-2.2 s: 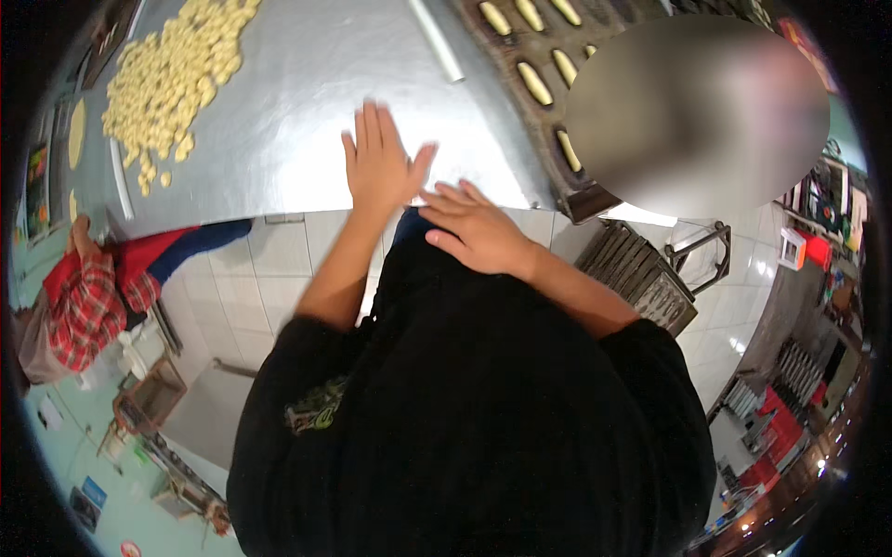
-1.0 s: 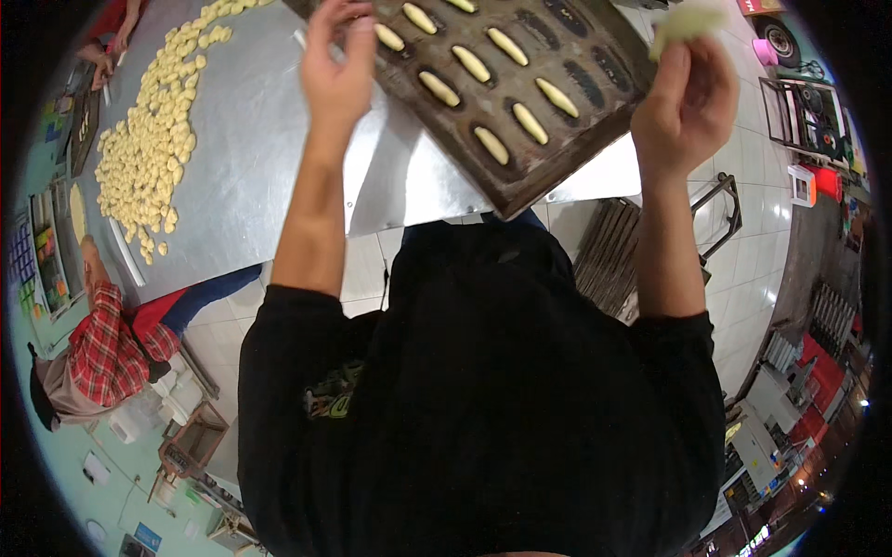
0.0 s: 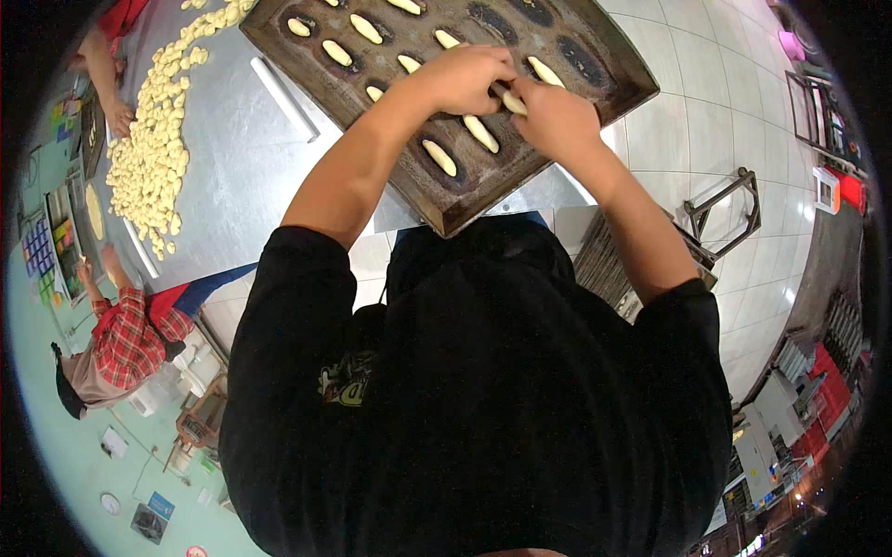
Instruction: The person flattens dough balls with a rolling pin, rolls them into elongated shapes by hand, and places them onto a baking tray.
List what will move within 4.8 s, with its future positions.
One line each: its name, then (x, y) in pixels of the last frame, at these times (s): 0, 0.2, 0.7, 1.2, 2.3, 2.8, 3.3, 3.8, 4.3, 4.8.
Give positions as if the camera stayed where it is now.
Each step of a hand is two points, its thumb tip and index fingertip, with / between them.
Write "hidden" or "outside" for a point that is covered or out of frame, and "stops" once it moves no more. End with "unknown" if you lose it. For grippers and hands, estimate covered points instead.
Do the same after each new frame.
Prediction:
white rolling pin: (284, 99) (284, 99) (284, 99) (306, 153) (282, 163) (292, 188) (282, 112) stops
pale dough piece: hidden hidden hidden (188, 167) (299, 163) (302, 157) (308, 155) (291, 167) hidden hidden
left hand: (491, 94)/(508, 82) (493, 90)/(511, 82) (300, 86)/(298, 62) (198, 162)/(187, 161) (284, 152)/(259, 133) (314, 197)/(283, 167) (293, 146)/(291, 135) (323, 209)/(288, 172) (358, 175)/(307, 159) (315, 132)/(273, 126)
right hand: (516, 118)/(519, 97) (521, 111)/(522, 93) (327, 140)/(323, 125) (367, 175)/(336, 148) (298, 165)/(297, 119) (321, 188)/(322, 149) (304, 136)/(291, 121) (308, 202)/(299, 155) (378, 287)/(375, 255) (383, 251)/(381, 235)

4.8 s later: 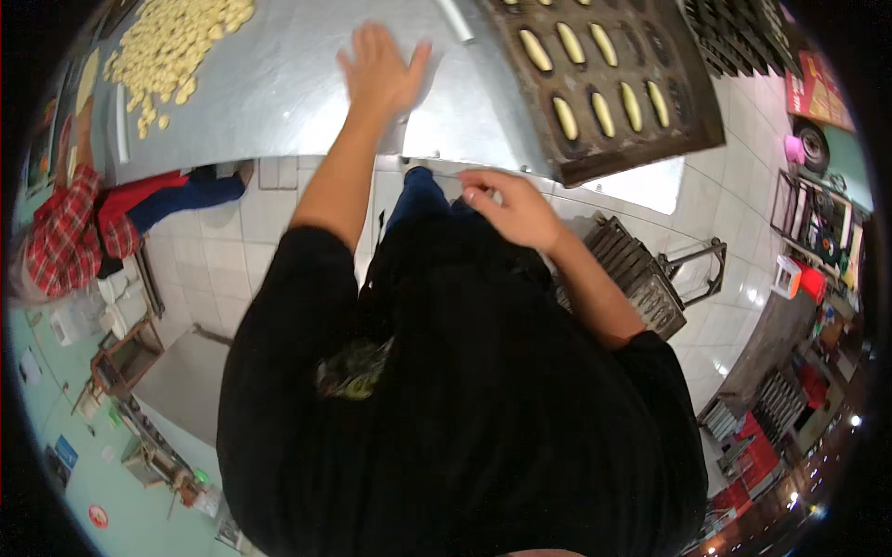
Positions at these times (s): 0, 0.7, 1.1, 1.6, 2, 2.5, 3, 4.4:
white rolling pin: (456, 19) (456, 19) (456, 19) (456, 19) outside (421, 50) (426, 78) (441, 12)
pale dough piece: hidden hidden hidden hidden hidden (259, 38) (370, 75) (376, 74)
left hand: (426, 48)/(376, 24) (342, 22)/(358, 10) (605, 28)/(618, 26) (601, 24)/(625, 25) outside (263, 37)/(264, 35) (394, 96)/(382, 48) (396, 117)/(381, 26)
right hand: (469, 193)/(462, 177) outside (636, 60)/(642, 52) (633, 57)/(642, 43) (453, 45)/(447, 20) (466, 105)/(461, 70) (457, 101)/(459, 77) (369, 66)/(396, 26)

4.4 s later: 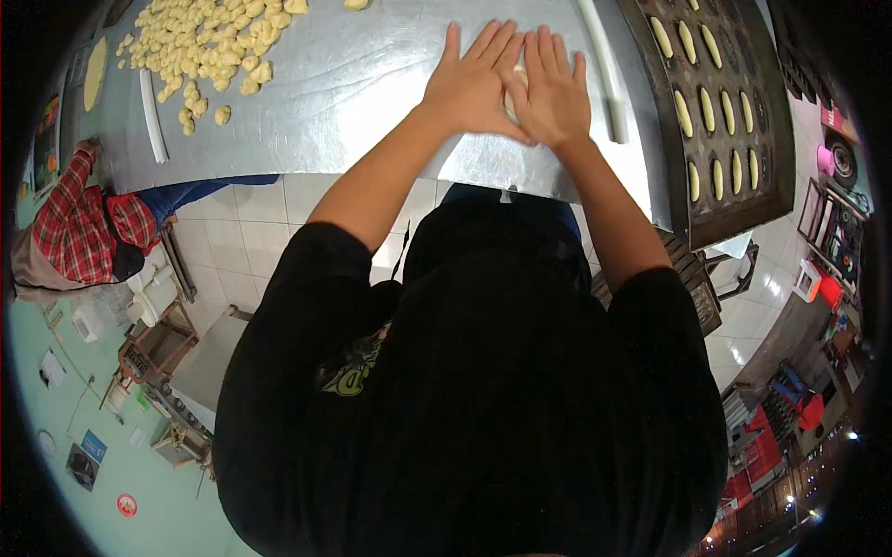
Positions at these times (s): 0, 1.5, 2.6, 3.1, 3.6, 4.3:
white rolling pin: (604, 70) (604, 70) (604, 70) (604, 70) (594, 39) (542, 68)
pale dough piece: (514, 91) (524, 106) (715, 41) (736, 49) stops
left hand: (526, 138)/(517, 33) (496, 7)/outside (442, 78)/(423, 66) (444, 50)/(426, 38) (536, 94)/(557, 75) (532, 26)/outside
right hand: (501, 77)/(530, 35) (554, 149)/(553, 124) (701, 43)/(708, 35) (610, 26)/outside (614, 87)/(619, 55) (558, 26)/(599, 0)

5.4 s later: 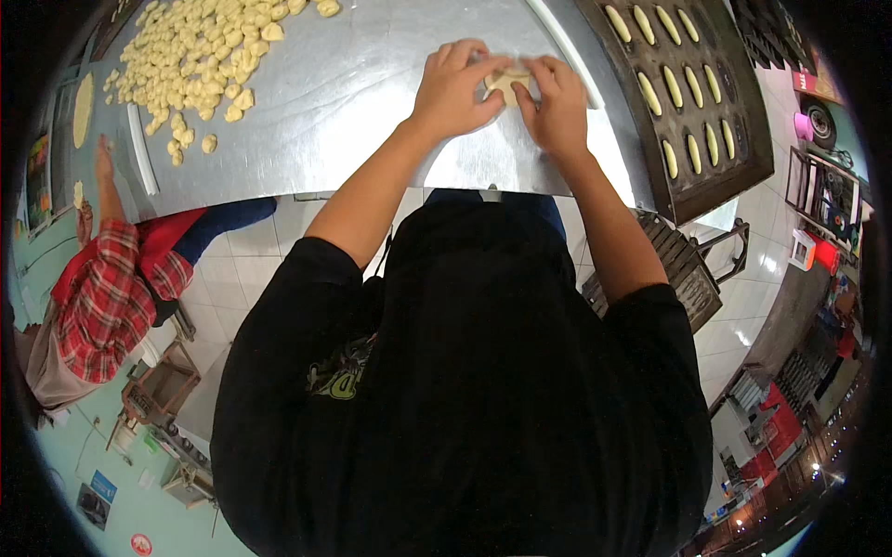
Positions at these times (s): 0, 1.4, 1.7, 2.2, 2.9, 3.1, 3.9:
white rolling pin: (564, 49) (564, 49) (564, 49) (564, 49) (542, 63) (552, 108) (509, 85)
pale dough piece: (507, 84) (505, 99) hidden outside outside stops
pale dough piece: hidden hidden hidden hidden outside outside (506, 104)
left hand: (499, 97)/(507, 62) (440, 40)/(404, 18) (444, 56)/(416, 29) unknown
right hand: (517, 84)/(524, 59) (529, 93)/(520, 86) unknown

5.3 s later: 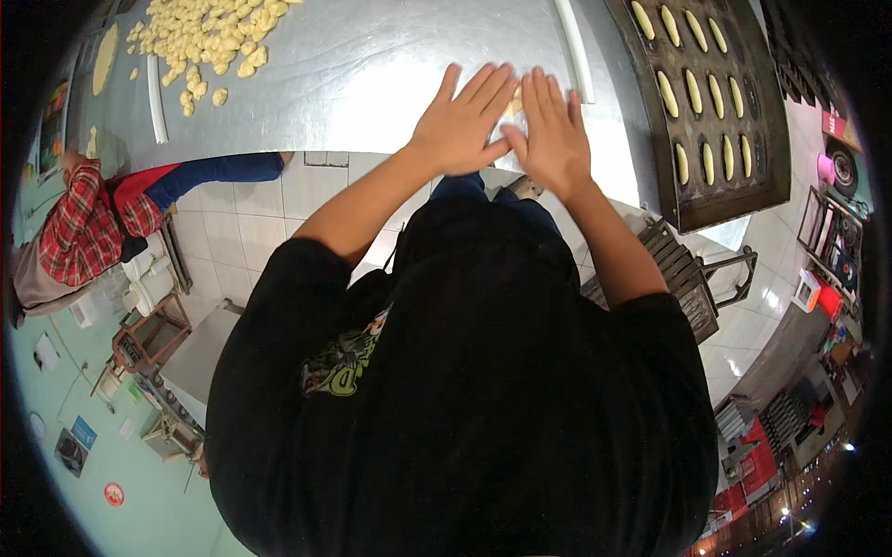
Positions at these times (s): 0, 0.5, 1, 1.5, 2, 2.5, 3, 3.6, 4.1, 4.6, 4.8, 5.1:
white rolling pin: (574, 49) (574, 49) (574, 49) (574, 49) (574, 49) (574, 49) (574, 49) (578, 51) (490, 35) (509, 54) (556, 34) outside
pale dough piece: (516, 102) (517, 101) (519, 100) (520, 99) (760, 160) (749, 143) (761, 152) stops
left hand: (502, 138)/(512, 79) (538, 152)/(509, 90) (559, 89)/(526, 33) outside (765, 115)/(776, 95) (738, 127)/(740, 126) outside (485, 56)/(485, 24) (483, 20)/outside (472, 126)/(458, 82) (472, 50)/(467, 25) (494, 21)/(492, 9)
right hand: (504, 124)/(526, 78) (539, 230)/(538, 198) (567, 204)/(563, 180) (537, 111)/(540, 102) (759, 179)/(770, 170) (748, 156)/(748, 150) (612, 148)/(606, 118) (588, 118)/(603, 97) (501, 25)/outside (556, 104)/(553, 73) (553, 62)/(543, 30) (510, 19)/(506, 6)

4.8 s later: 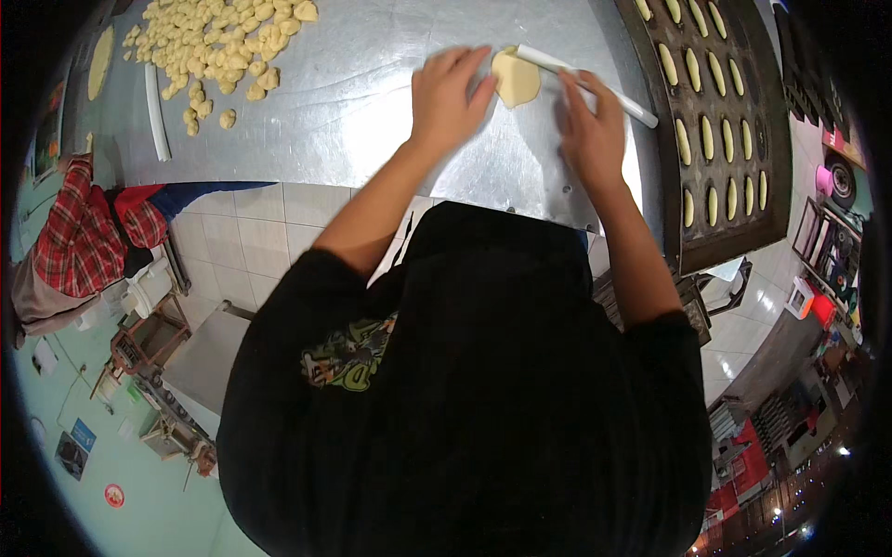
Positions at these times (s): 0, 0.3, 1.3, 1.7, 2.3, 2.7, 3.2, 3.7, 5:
white rolling pin: (585, 84) (606, 3) (606, 3) (606, 3) (606, 3) (606, 3) (606, 3) outside (509, 120)
pale dough piece: (514, 78) (516, 76) (518, 97) (519, 106) (699, 123) (759, 142) stops
pale dough piece: hidden hidden hidden hidden hidden hidden hidden outside (521, 76)
left hand: (495, 86)/(491, 58) (519, 55)/(516, 39) (556, 108)/(527, 56) (542, 22)/outside outside (750, 123)/(756, 121) (747, 104)/(767, 109) outside (494, 149)/(480, 97)
right hand: (575, 103)/(569, 71) (534, 53)/(531, 38) (531, 229)/(533, 190) (562, 204)/(558, 183) (790, 137)/(790, 129) (759, 153)/(765, 145) (753, 149)/(758, 142) (535, 14)/outside (529, 144)/(541, 112)

